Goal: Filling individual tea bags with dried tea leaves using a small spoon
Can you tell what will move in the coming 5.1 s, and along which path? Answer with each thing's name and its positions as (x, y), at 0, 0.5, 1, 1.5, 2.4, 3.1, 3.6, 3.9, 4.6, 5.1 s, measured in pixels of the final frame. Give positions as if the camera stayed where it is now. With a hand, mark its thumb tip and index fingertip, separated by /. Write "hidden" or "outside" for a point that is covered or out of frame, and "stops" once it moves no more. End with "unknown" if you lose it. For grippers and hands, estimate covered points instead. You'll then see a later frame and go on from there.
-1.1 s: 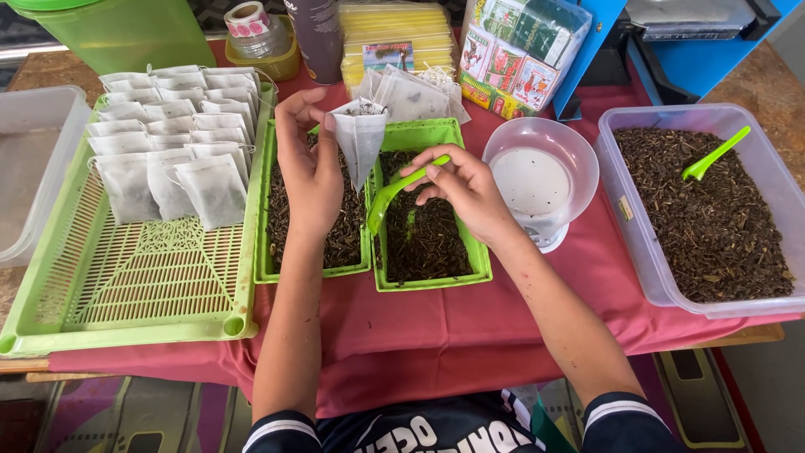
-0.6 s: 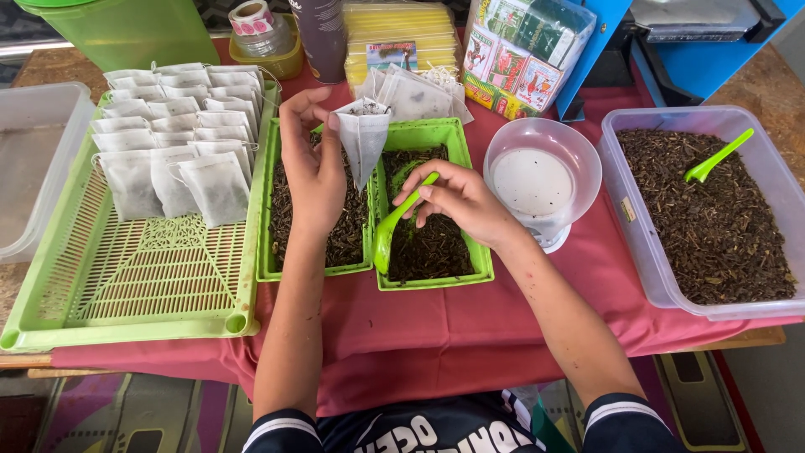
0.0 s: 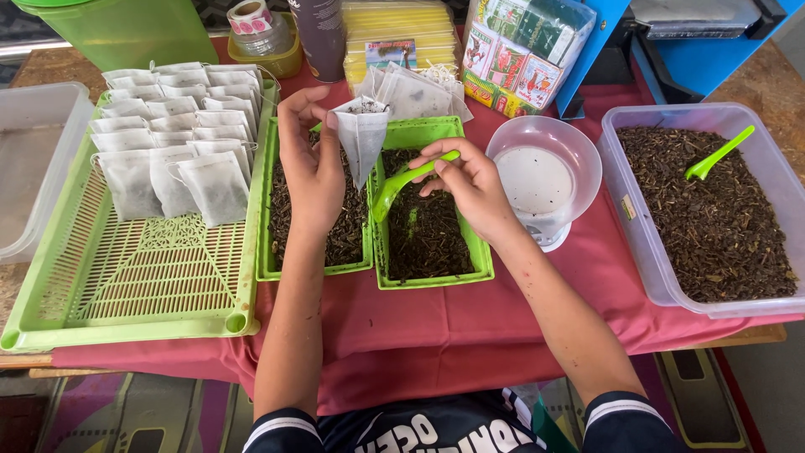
white tea bag: (361, 137) (363, 137) (379, 147) (402, 172) (423, 163) (397, 150) (411, 141) (413, 158) (401, 153) (422, 167)
green plastic spoon: (401, 184) (402, 231) (418, 208) (430, 217) stops
left hand: (324, 115)/(322, 92) (329, 116)/(325, 94) (346, 124)/(350, 99) (375, 139)/(388, 122) (389, 148)/(390, 145) (400, 166)/(377, 128) (412, 176)/(410, 160) (419, 186)/(414, 160) (410, 162)/(407, 164) (418, 174)/(421, 171)
right hand: (438, 164)/(425, 152) (420, 193)/(401, 186) (424, 177)/(428, 138) (423, 191)/(408, 158) (459, 148)/(455, 145) (412, 190)/(411, 175) (436, 165)/(433, 152) (440, 161)/(437, 156) (422, 181)/(418, 167) (481, 262)/(481, 264)

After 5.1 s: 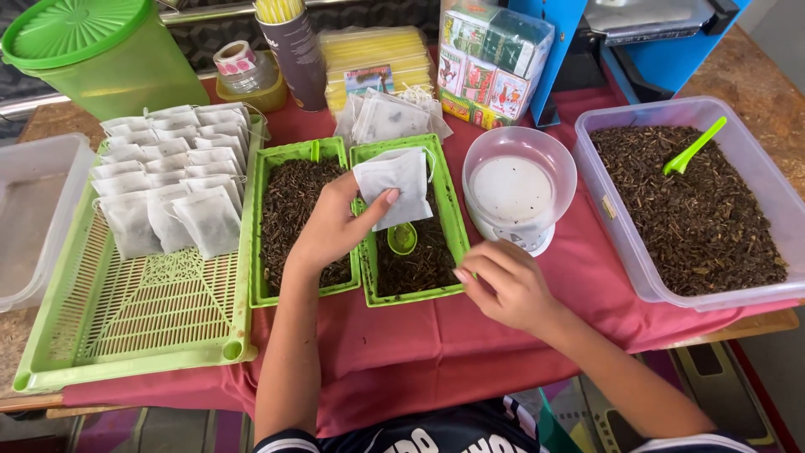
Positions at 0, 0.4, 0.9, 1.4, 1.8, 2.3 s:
white tea bag: (394, 186) (407, 192) (406, 189) (413, 194) (428, 199) (412, 189)
left hand: (389, 193)/(393, 190) (404, 197)/(412, 184) (406, 195)/(409, 181) (407, 199)/(419, 192) (423, 202)/(432, 188) (407, 194)/(415, 187)
right hand: (460, 272)/(461, 274) (472, 285)/(479, 270) (449, 287)/(464, 265) (525, 294)/(530, 253) (509, 301)/(503, 255) (457, 185)/(466, 203)

